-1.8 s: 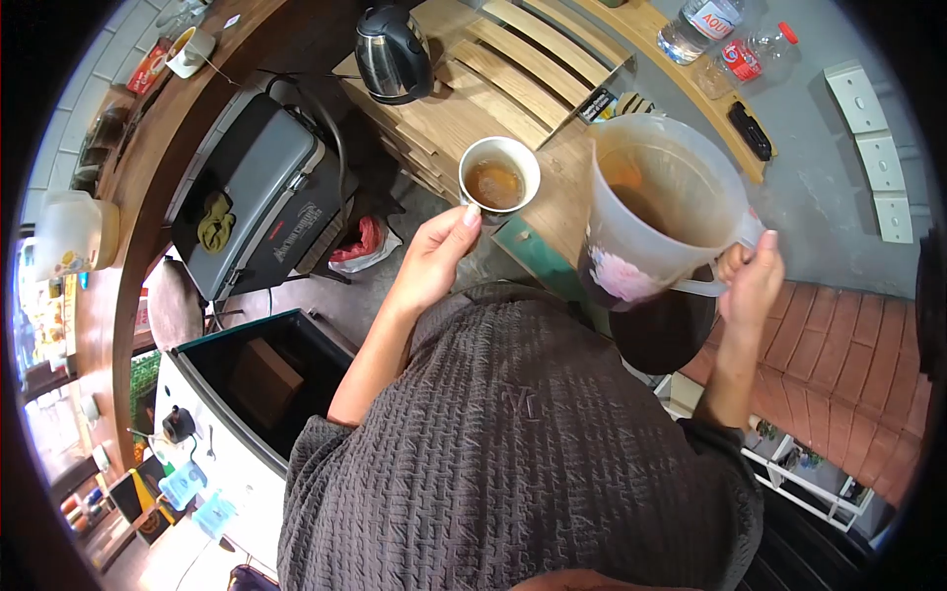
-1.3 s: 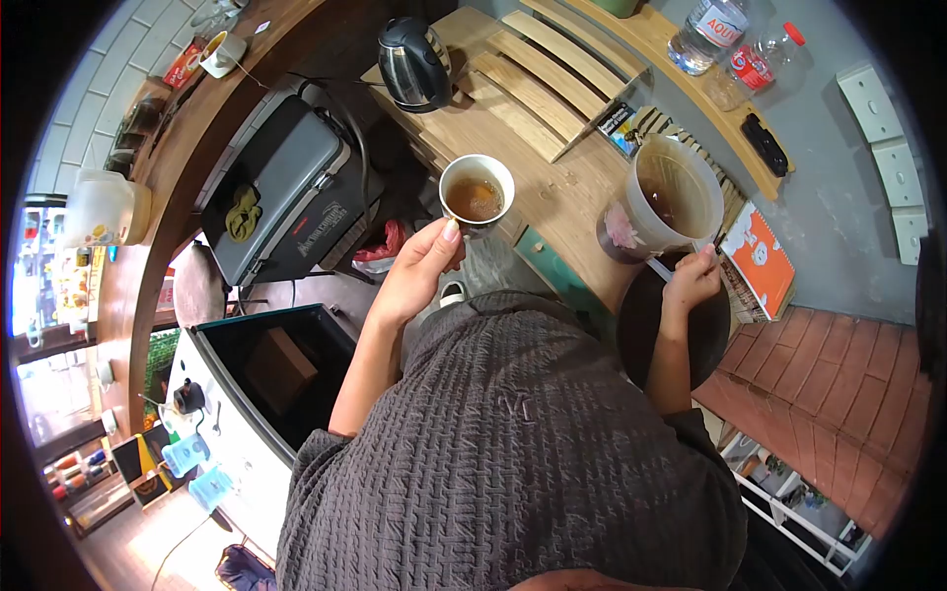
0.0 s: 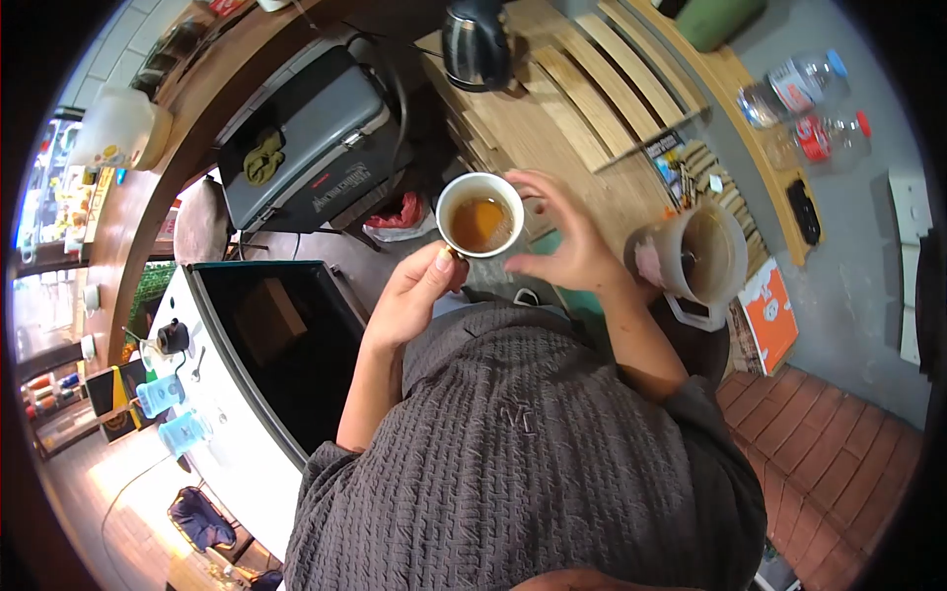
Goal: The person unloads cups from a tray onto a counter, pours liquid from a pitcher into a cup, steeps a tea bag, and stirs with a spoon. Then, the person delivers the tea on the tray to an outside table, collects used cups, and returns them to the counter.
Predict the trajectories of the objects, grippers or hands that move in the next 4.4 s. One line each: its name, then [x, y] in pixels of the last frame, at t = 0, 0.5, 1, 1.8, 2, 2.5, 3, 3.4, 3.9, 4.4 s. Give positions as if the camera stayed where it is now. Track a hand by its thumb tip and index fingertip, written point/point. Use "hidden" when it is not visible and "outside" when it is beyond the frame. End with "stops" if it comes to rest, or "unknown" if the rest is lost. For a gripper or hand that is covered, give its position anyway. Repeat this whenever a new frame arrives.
white mug with gold handle: [479, 216] [266, 166] [217, 80] [206, 45] stops
tea bag on a string: hidden hidden hidden outside outside [179, 3] [170, 51] [154, 42] [156, 36] [163, 39]
left hand: [445, 253]/[452, 284] [245, 199]/[258, 215] [198, 111]/[213, 120] [191, 62]/[202, 70] [189, 63]/[197, 75] [192, 63]/[198, 79] [200, 70]/[206, 79] stops
right hand: [510, 250]/[523, 177] [285, 213]/[283, 146] [230, 87]/[226, 48] outside outside unknown

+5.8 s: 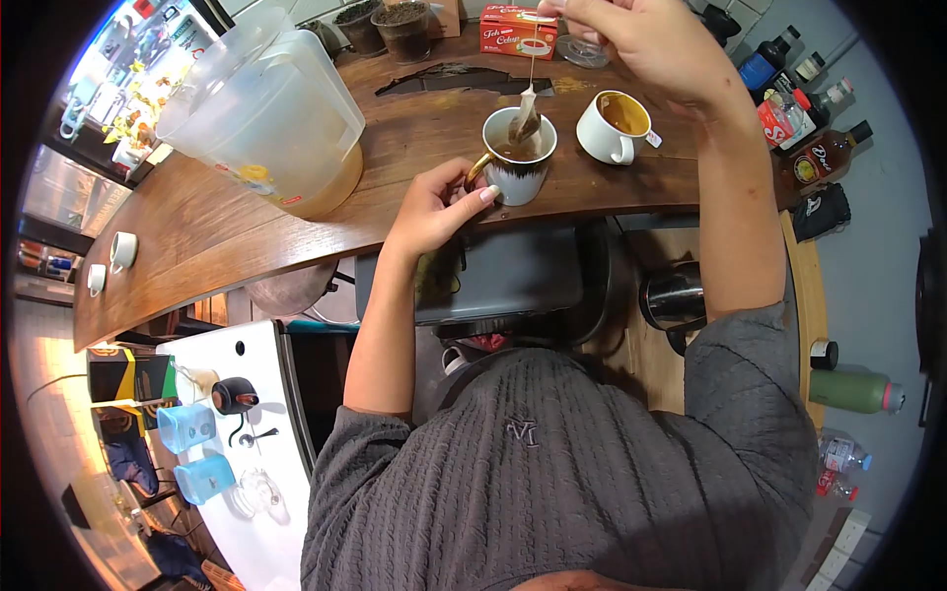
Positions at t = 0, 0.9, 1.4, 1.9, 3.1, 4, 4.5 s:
tea bag on a string: [524, 120] [519, 150] [523, 125] [518, 122] [523, 110] [528, 75] [507, 64]
right hand: outside/[545, 24] [532, 102]/[528, 116] [548, 10]/[545, 38] outside/[547, 31] outside/[568, 6] outside outside

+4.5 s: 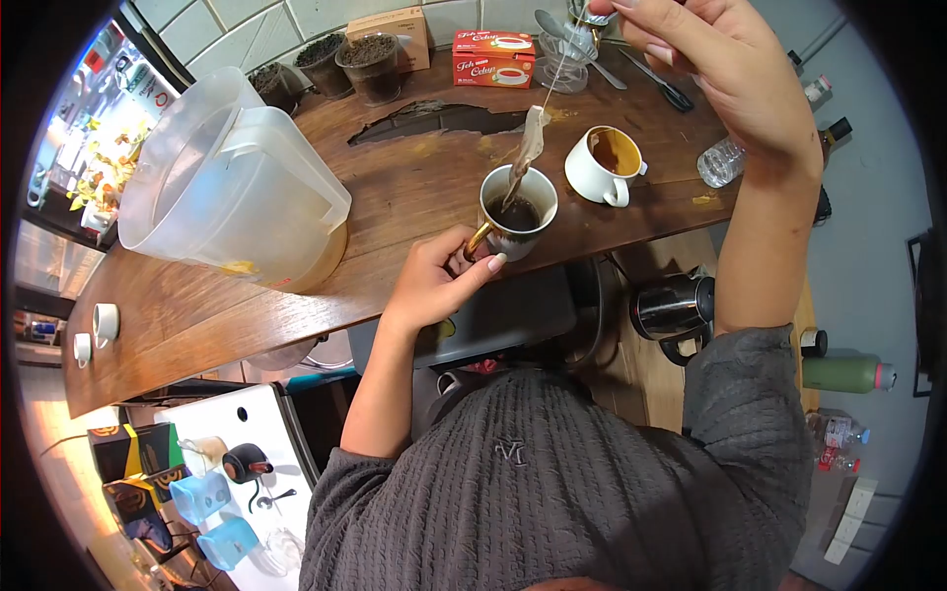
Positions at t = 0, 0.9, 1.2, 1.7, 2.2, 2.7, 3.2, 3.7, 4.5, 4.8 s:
tea bag on a string: [525, 154] [544, 155] [547, 139] [665, 113] [637, 131] [610, 157] hidden hidden hidden hidden
tea bag on a string: hidden hidden hidden hidden hidden hidden [605, 154] [614, 155] [604, 128] [537, 224]
left hand: [499, 261]/[480, 266] [498, 262]/[480, 262] [496, 261]/[479, 263] [480, 254]/[484, 262] [478, 253]/[481, 257] [476, 243]/[480, 259] stops
right hand: outside/[583, 15] outside outside [736, 4]/[725, 14] [714, 52]/[703, 59] [664, 169]/[659, 175] [617, 147]/[607, 133] [649, 92]/[637, 98] [675, 7]/[648, 9] [564, 131]/[540, 138]

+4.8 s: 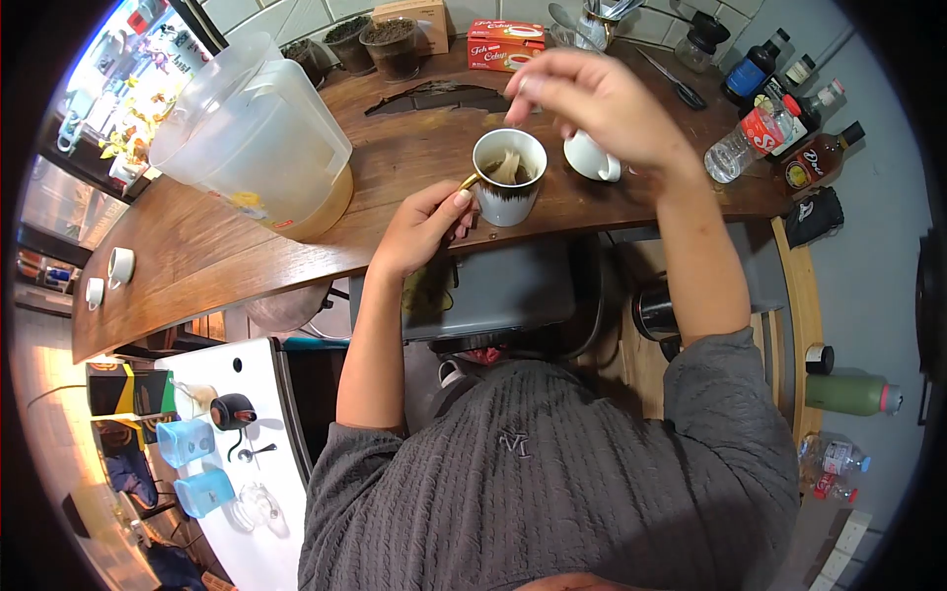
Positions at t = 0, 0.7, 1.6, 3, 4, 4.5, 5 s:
white mug with gold handle: [507, 176] [508, 176] [508, 176] [508, 177] [507, 174] [510, 174] [517, 253]
tea bag on a string: [506, 167] [503, 174] [506, 153] [519, 129] [617, 113] [604, 133] [623, 136]
left hand: [465, 194]/[473, 211] [466, 194]/[476, 208] [466, 194]/[477, 208] [464, 194]/[476, 208] [463, 192]/[476, 207] [473, 178]/[478, 205] [483, 287]/[498, 293]
right hand: [530, 82]/[513, 91] [517, 111]/[502, 124] [540, 33]/[519, 66] outside/[526, 24] [659, 30]/[640, 43] [668, 155]/[670, 132] [555, 294]/[559, 205]

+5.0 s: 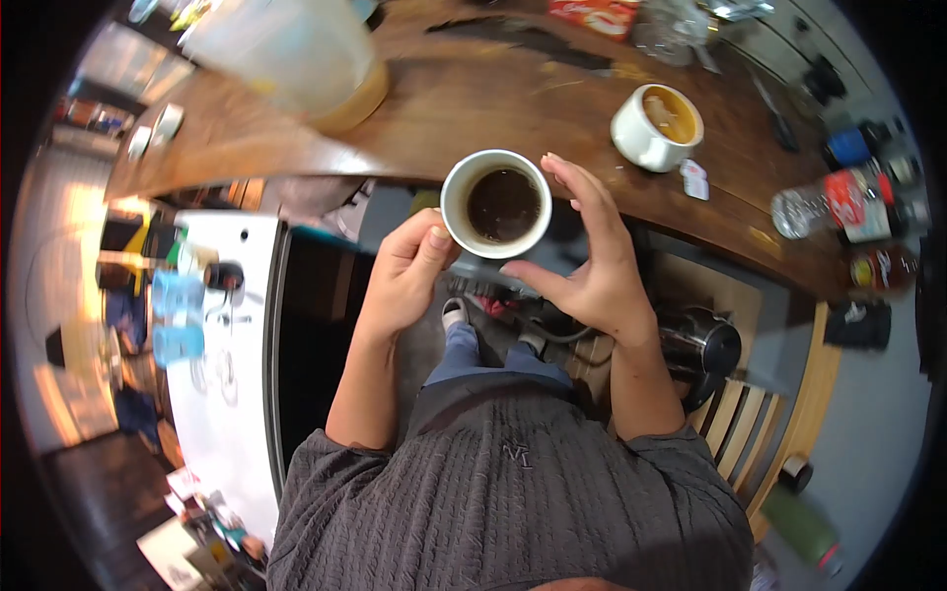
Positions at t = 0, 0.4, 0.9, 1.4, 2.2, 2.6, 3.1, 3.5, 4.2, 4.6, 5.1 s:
white mug with gold handle: [496, 204] [347, 356] [251, 478] [232, 469] [219, 443] stops
metal spoon: [232, 319] [232, 319] [232, 319] [232, 320] [212, 390] [194, 455] [200, 458] [199, 460] [198, 460] [197, 462] [191, 470]
left hand: [440, 226]/[462, 240] [316, 395]/[337, 395] [249, 502]/[265, 503] [235, 489]/[247, 485] [221, 461]/[230, 458] stops
right hand: [524, 264]/[554, 164] [360, 383]/[326, 326] [269, 479]/[231, 448] [240, 327]/[244, 311] [197, 370]/[200, 374] [188, 445]/[189, 442] [200, 458]/[199, 456] [199, 461]/[201, 457] [200, 460]/[201, 456] [199, 462]/[200, 458] [196, 461]/[191, 463]

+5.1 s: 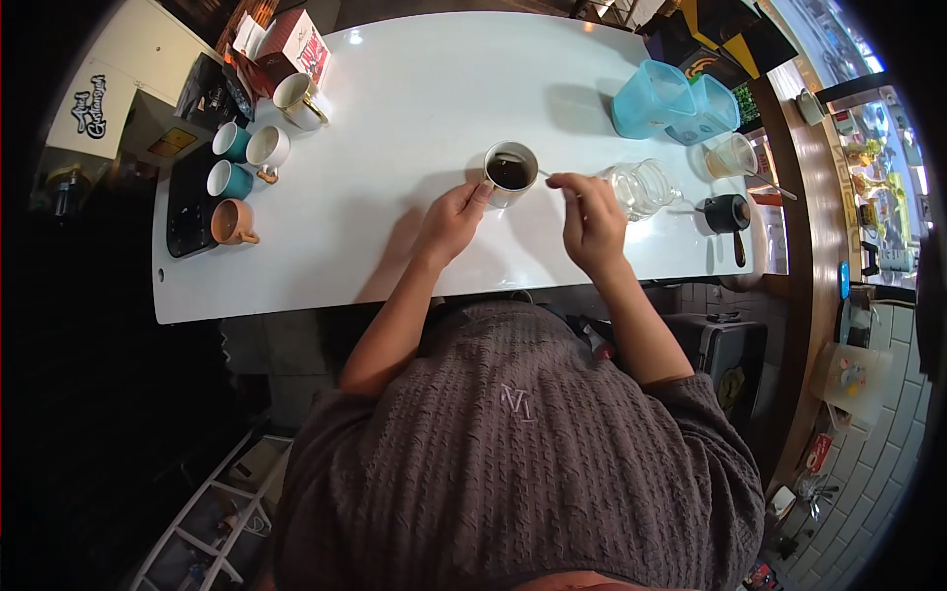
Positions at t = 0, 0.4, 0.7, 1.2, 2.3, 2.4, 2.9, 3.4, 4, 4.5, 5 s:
white mug with gold handle: [509, 173] [507, 172] [503, 173] [501, 155] [497, 123] [497, 123] [497, 123] [497, 123] [497, 123] hidden hidden
metal spoon: [531, 167] [593, 167] [727, 213] [685, 228] [680, 216] [679, 222] [684, 248] [691, 303] hidden hidden hidden
round dark serving tray: hidden hidden hidden hidden hidden hidden hidden [415, 567] [415, 567] [419, 568] [384, 569]
left hand: [485, 186]/[483, 208] [485, 186]/[488, 204] [484, 185]/[489, 204] [488, 169]/[497, 186] [378, 173]/[383, 179] [361, 178]/[367, 183] [306, 235]/[314, 239] [352, 474]/[356, 468] outside outside outside
right hand: [562, 189]/[559, 177] [635, 209]/[635, 200] [734, 259]/[731, 251] [696, 255]/[692, 252] [678, 242]/[684, 244] [688, 245]/[693, 246] [661, 160]/[664, 150] [497, 260]/[492, 259] [361, 522]/[355, 516] [412, 551]/[412, 537] [363, 539]/[376, 532]

